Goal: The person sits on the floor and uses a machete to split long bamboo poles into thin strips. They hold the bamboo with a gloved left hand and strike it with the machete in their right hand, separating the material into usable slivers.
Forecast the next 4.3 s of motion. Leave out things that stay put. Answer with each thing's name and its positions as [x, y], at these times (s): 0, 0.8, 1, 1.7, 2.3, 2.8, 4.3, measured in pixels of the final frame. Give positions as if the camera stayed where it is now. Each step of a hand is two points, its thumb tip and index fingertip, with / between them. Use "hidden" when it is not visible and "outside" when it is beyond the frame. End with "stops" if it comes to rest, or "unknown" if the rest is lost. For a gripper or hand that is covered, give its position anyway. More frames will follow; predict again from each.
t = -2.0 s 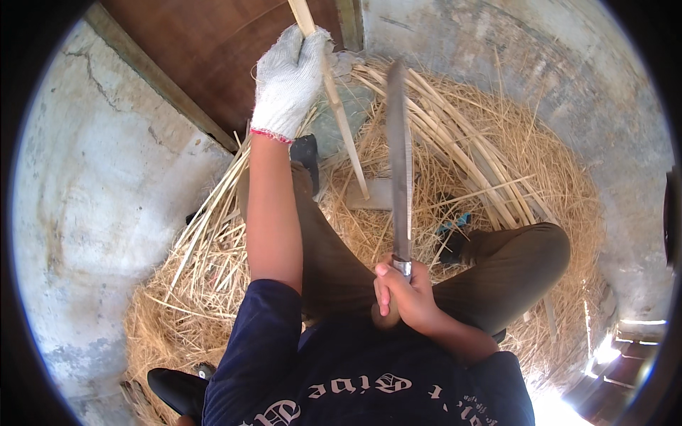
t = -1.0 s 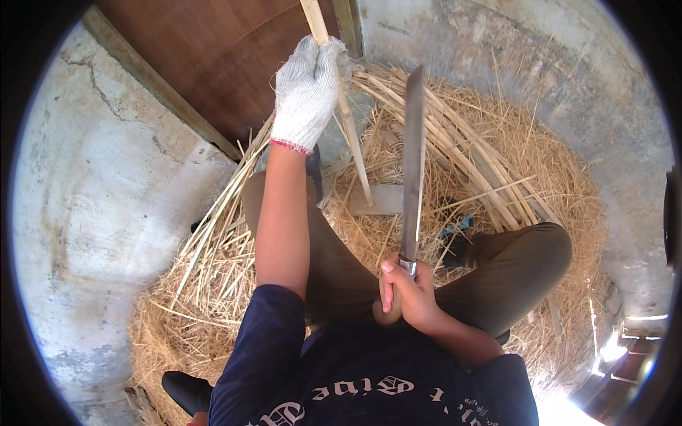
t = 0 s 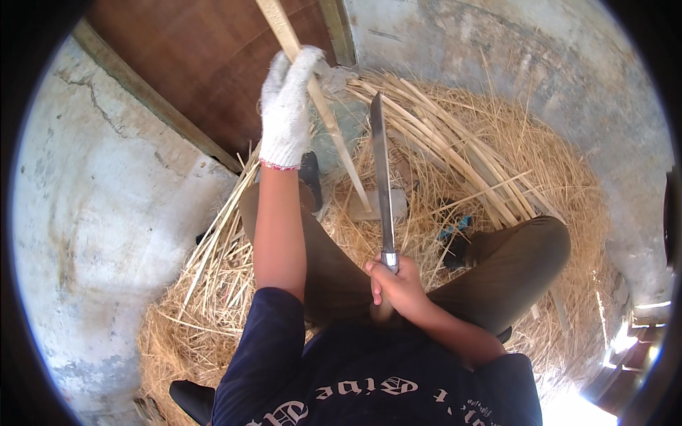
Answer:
long steel machete: [385, 197] [389, 198] [401, 189] [406, 180] [378, 197] [434, 176] [371, 199]
long pale bamboo strip: [318, 96] [304, 118] [312, 119] [342, 114] [329, 114] [325, 118] [309, 116]
left hand: [306, 55]/[316, 54] [253, 60]/[279, 70] [267, 70]/[290, 74] [326, 70]/[334, 72] [282, 60]/[297, 60] [269, 46]/[288, 50] [228, 61]/[273, 77]
right hand: [368, 264]/[375, 276] [375, 260]/[381, 268] [379, 256]/[386, 264] [380, 258]/[388, 268] [372, 261]/[381, 273] [390, 236]/[394, 251] [371, 259]/[383, 265]

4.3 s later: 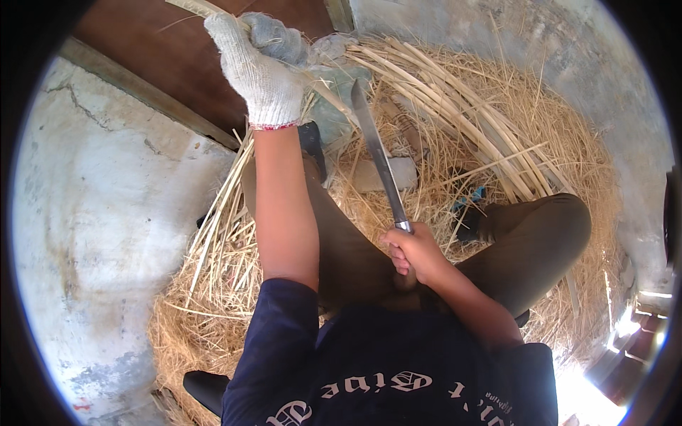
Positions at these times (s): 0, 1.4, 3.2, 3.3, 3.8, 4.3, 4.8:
long steel machete: [382, 170] [439, 143] [430, 148] [379, 173] [418, 144] [391, 166] [383, 173]
long pale bamboo strip: [309, 79] [306, 84] [316, 90] [322, 90] [318, 88] [335, 89] [324, 96]
left hand: [205, 25]/[262, 38] [214, 23]/[254, 29] [232, 15]/[259, 24] [232, 20]/[259, 27] [232, 14]/[260, 24] outside/[282, 9] [222, 19]/[258, 34]
right hand: [384, 236]/[397, 243] [399, 222]/[406, 234] [390, 221]/[399, 237] [383, 227]/[394, 241] [391, 217]/[400, 235] [388, 225]/[401, 240] [390, 228]/[400, 238]

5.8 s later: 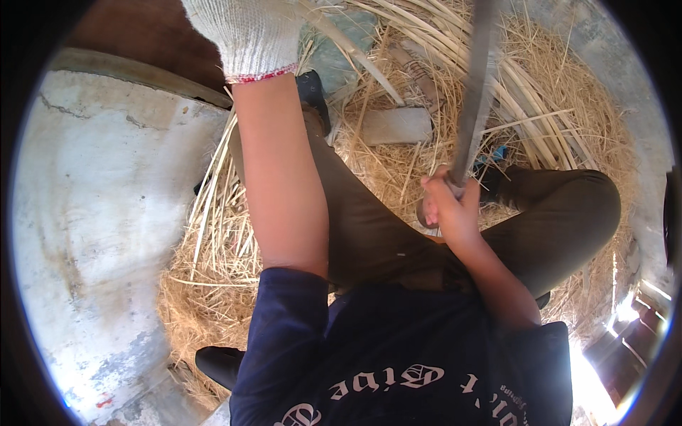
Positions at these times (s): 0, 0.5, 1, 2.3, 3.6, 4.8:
long steel machete: [474, 106] [484, 95] [408, 106] [373, 114] [466, 89] [407, 120]
long pale bamboo strip: [326, 27] [319, 29] [294, 17] [285, 13] [309, 16] [306, 27]
right hand: [422, 180]/[434, 200] [422, 180]/[430, 197] [409, 204]/[427, 208] [399, 236]/[422, 240] [417, 178]/[427, 194] [412, 190]/[425, 205]

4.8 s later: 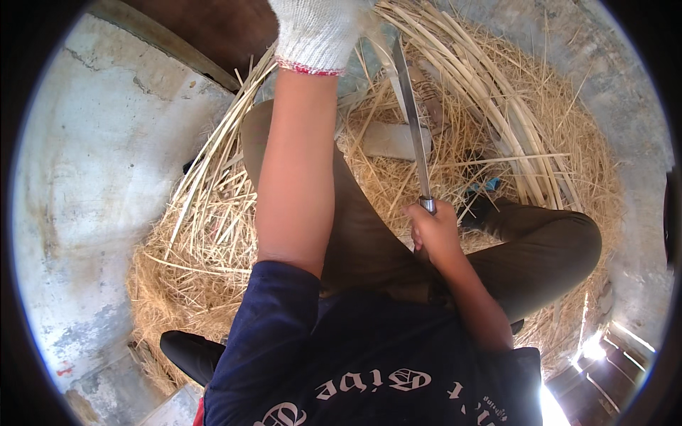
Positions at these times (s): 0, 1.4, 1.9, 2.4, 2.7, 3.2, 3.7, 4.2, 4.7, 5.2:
long steel machete: [416, 138] [477, 118] [480, 122] [414, 140] [420, 133] [460, 122] [417, 143] [501, 132] [494, 125] [476, 123]
long pale bamboo strip: [371, 32] [372, 46] [365, 47] [368, 51] [368, 47] [370, 33] [387, 29] [380, 28] [374, 26] [379, 29]
right hand: [408, 207]/[418, 223] [414, 196]/[422, 213] [418, 199]/[424, 216] [406, 209]/[415, 225] [405, 203]/[412, 217] [418, 201]/[427, 216] [406, 209]/[415, 224] [418, 201]/[424, 216] [431, 195]/[435, 209] [423, 198]/[427, 216]

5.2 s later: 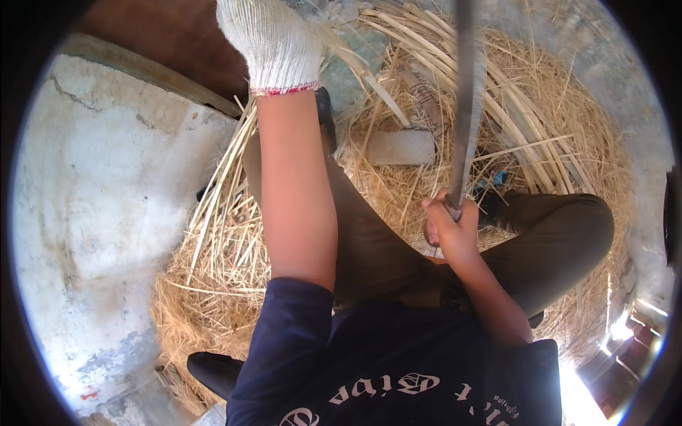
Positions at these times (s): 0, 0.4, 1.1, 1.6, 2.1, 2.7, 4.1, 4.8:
long steel machete: [467, 119] [436, 134] [442, 122] [410, 148] [402, 146] [399, 142] [464, 120] [468, 111]
long pale bamboo strip: [341, 49] [342, 56] [322, 58] [329, 56] [322, 59] [335, 59] [338, 51] [343, 54]
left hand: outside outside outside outside outside outside outside/[256, 1] outside
right hand: [424, 202]/[431, 220] [416, 207]/[425, 216] [418, 204]/[426, 219] [413, 208]/[422, 219] [406, 210]/[418, 224] [407, 206]/[416, 218] [415, 208]/[423, 224] [413, 205]/[425, 221]

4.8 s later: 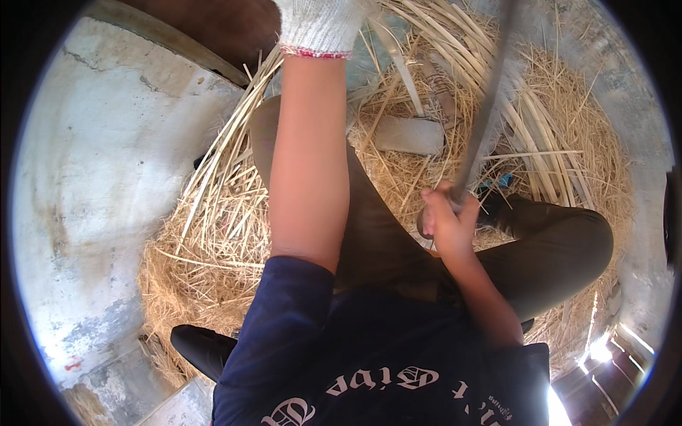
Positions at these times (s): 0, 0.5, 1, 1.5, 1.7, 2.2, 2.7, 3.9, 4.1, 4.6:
long steel machete: [488, 109] [505, 114] [501, 117] [433, 132] [481, 112] [496, 113] [506, 118] [420, 130] [466, 119] [422, 134]
long pale bamboo strip: [379, 28] [373, 20] [368, 24] [391, 27] [373, 33] [369, 24] [369, 16] [387, 15] [381, 22] [377, 11]
right hand: [421, 194]/[431, 211] [426, 189]/[433, 205] [421, 192]/[428, 208] [416, 200]/[428, 213] [424, 193]/[437, 211] [425, 201]/[434, 222] [429, 193]/[436, 219] [415, 199]/[424, 214] [424, 199]/[431, 218] [408, 205]/[422, 221]

